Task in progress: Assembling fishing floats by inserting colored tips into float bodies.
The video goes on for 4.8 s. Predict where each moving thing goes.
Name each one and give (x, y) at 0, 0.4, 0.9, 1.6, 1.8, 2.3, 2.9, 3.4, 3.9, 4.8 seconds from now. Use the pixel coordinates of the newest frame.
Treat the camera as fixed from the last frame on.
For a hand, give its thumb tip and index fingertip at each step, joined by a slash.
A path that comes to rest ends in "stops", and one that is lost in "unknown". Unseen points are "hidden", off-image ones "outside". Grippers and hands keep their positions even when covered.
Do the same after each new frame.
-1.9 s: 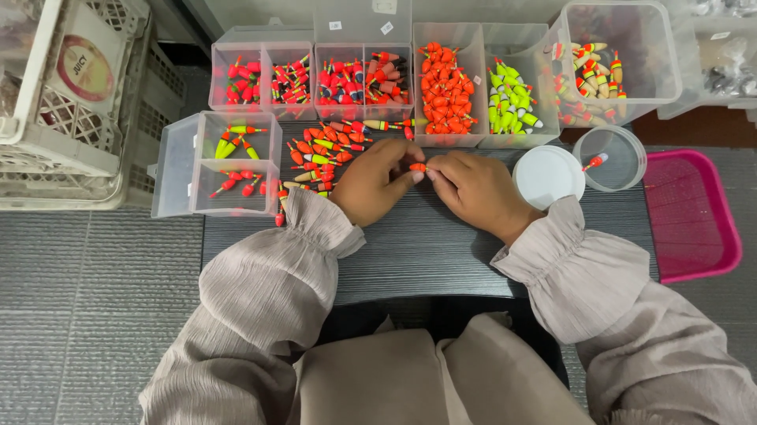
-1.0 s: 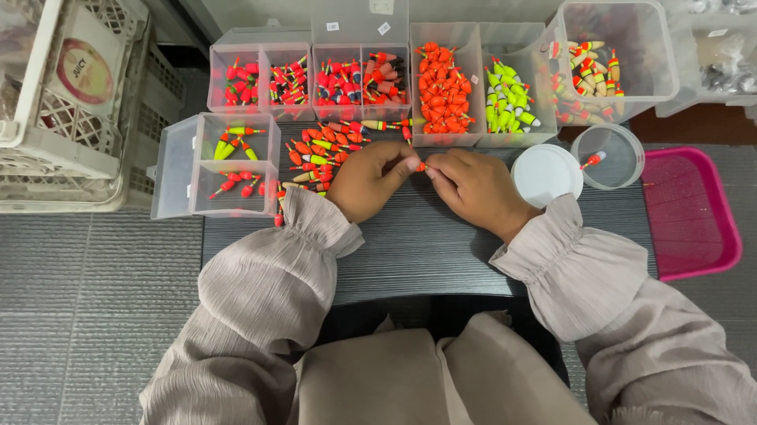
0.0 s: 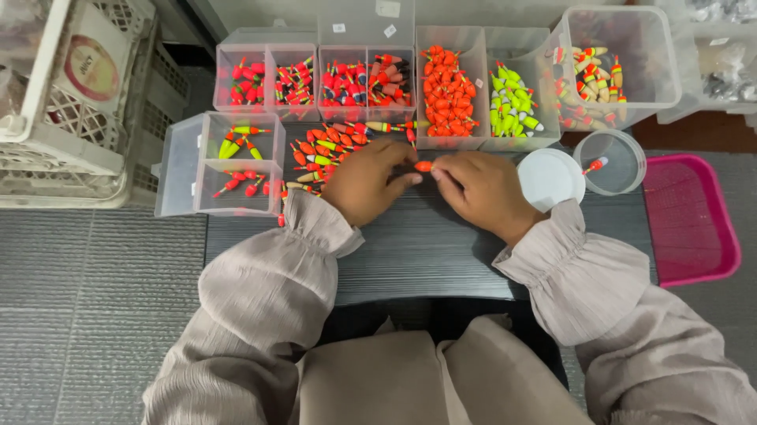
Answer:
yellow and white float: hidden hidden (322, 197) (322, 197) (322, 197) (322, 197) (322, 197) (322, 197) (322, 197) (352, 195)
left hand: (418, 178)/(415, 160) (351, 154)/(352, 147) (416, 182)/(417, 176) (412, 172)/(415, 172) (413, 174)/(415, 175) (413, 173)/(416, 176) (416, 175)/(418, 175) (410, 173)/(414, 163) (443, 293)/(466, 291) (432, 206)/(459, 204)
right hand: (434, 171)/(431, 165) (453, 147)/(458, 113) (423, 182)/(424, 172) (428, 176)/(430, 166) (429, 175)/(432, 169) (427, 179)/(430, 167) (429, 175)/(431, 170) (424, 172)/(424, 164) (315, 79)/(315, 70) (363, 198)/(365, 182)

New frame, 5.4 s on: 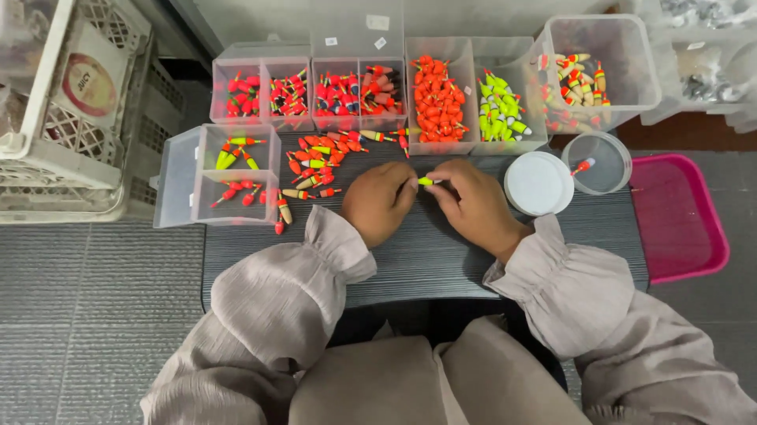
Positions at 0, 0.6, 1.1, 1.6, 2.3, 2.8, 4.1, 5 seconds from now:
orange-red banded float: (328, 192) (328, 192) (328, 192) (328, 192) (363, 187) (388, 183) (419, 183) (419, 186)
left hand: (417, 180)/(414, 189) (413, 174)/(416, 186) (415, 171)/(417, 185) (414, 172)/(416, 184) (318, 191)/(327, 187) (382, 189)/(379, 184) (417, 190)/(419, 177) (414, 183)/(411, 182)
right hand: (430, 184)/(429, 174) (428, 177)/(429, 172) (426, 179)/(430, 166) (427, 182)/(427, 171) (495, 124)/(517, 96) (425, 184)/(424, 164) (431, 188)/(426, 187) (428, 187)/(421, 184)

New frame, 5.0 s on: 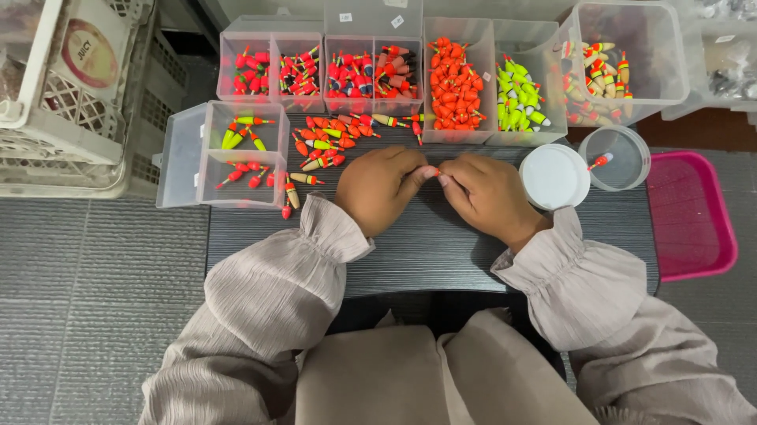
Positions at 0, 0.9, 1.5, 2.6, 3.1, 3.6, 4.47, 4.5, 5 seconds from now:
left hand: (431, 170)/(426, 169) (428, 171)/(427, 157) (301, 123)/(256, 90) (431, 174)/(432, 164) (434, 172)/(434, 166) (431, 170)/(430, 166) (427, 174)/(427, 166) stops
right hand: (444, 175)/(437, 171) (441, 171)/(435, 167) (355, 137)/(347, 116) (439, 176)/(439, 168) (443, 176)/(445, 162) (437, 176)/(441, 161) stops

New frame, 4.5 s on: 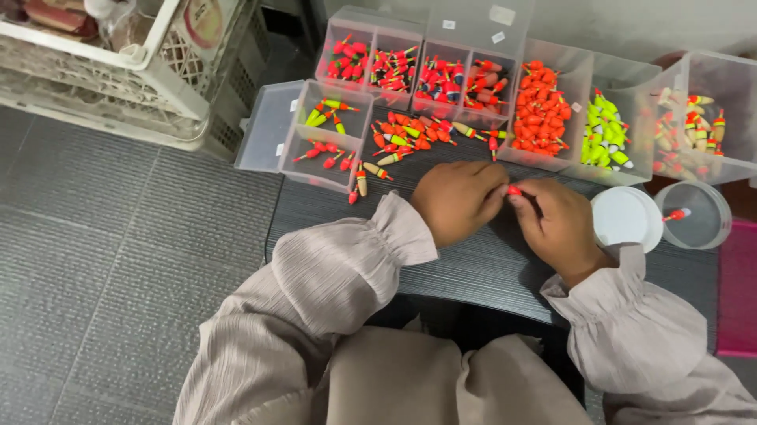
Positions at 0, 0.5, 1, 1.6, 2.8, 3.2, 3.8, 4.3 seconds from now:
small red float: (354, 197) (354, 197) (354, 197) (354, 197) (493, 195) stops
left hand: (504, 191)/(503, 183) (501, 188)/(499, 179) (340, 161)/(340, 156) (360, 204)/(339, 202) (500, 199)/(494, 191) stops
right hand: (514, 196)/(514, 185) (508, 195)/(513, 180) (516, 195)/(513, 180) (508, 197)/(508, 184) (501, 200)/(496, 197) (504, 197)/(497, 195) stops

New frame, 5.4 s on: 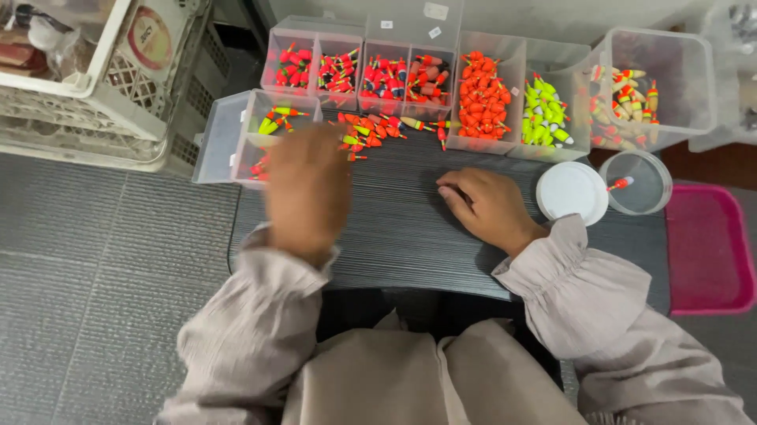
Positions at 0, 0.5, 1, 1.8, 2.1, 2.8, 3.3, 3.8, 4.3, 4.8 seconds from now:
tan float with orange cap: hidden hidden (438, 180) (450, 217) (450, 208) (455, 218) (461, 220) (428, 186) (426, 194) (420, 193)
thin float tip: hidden hidden hidden (469, 214) (536, 196) (474, 220) (482, 212) (453, 211) (454, 216) (434, 192)
left hand: (340, 152)/(343, 134) (423, 135)/(423, 126) (447, 182)/(440, 168) (456, 194)/(449, 231) (446, 203)/(453, 213) (454, 228)/(461, 214) (458, 228)/(466, 214) (452, 205)/(437, 195) (451, 228)/(431, 206) (427, 198)/(427, 187)
right hand: (442, 186)/(439, 180) (444, 185)/(442, 175) (454, 170)/(456, 178) (462, 210)/(464, 213) (538, 189)/(529, 196) (488, 215)/(482, 211) (494, 202)/(476, 212) (461, 212)/(461, 210) (466, 211)/(467, 211) (538, 142)/(535, 132)

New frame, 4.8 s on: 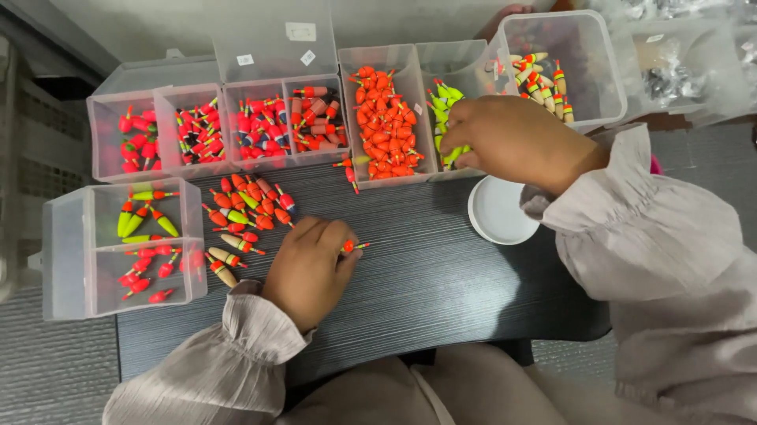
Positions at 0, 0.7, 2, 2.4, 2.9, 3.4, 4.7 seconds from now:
tan float with orange cap: (347, 247) (349, 246) (324, 257) (334, 266) (339, 246) (341, 259) (369, 269)
yellow and white float: hidden (481, 102) (385, 249) (366, 258) (380, 244) hidden (374, 233)
thin float tip: hidden hidden (367, 249) (354, 258) (356, 246) (367, 258) (385, 267)
left hand: (355, 253)/(351, 245) (360, 253)/(351, 244) (346, 253)/(364, 226) (352, 253)/(350, 255) (349, 234)/(340, 241) (367, 253)/(359, 249) (374, 273)/(375, 259)
right hand: (458, 164)/(453, 153) (477, 106)/(475, 101) (395, 261)/(395, 246) (378, 268)/(375, 256) (395, 254)/(379, 234) (377, 262)/(373, 230) (393, 260)/(404, 270)

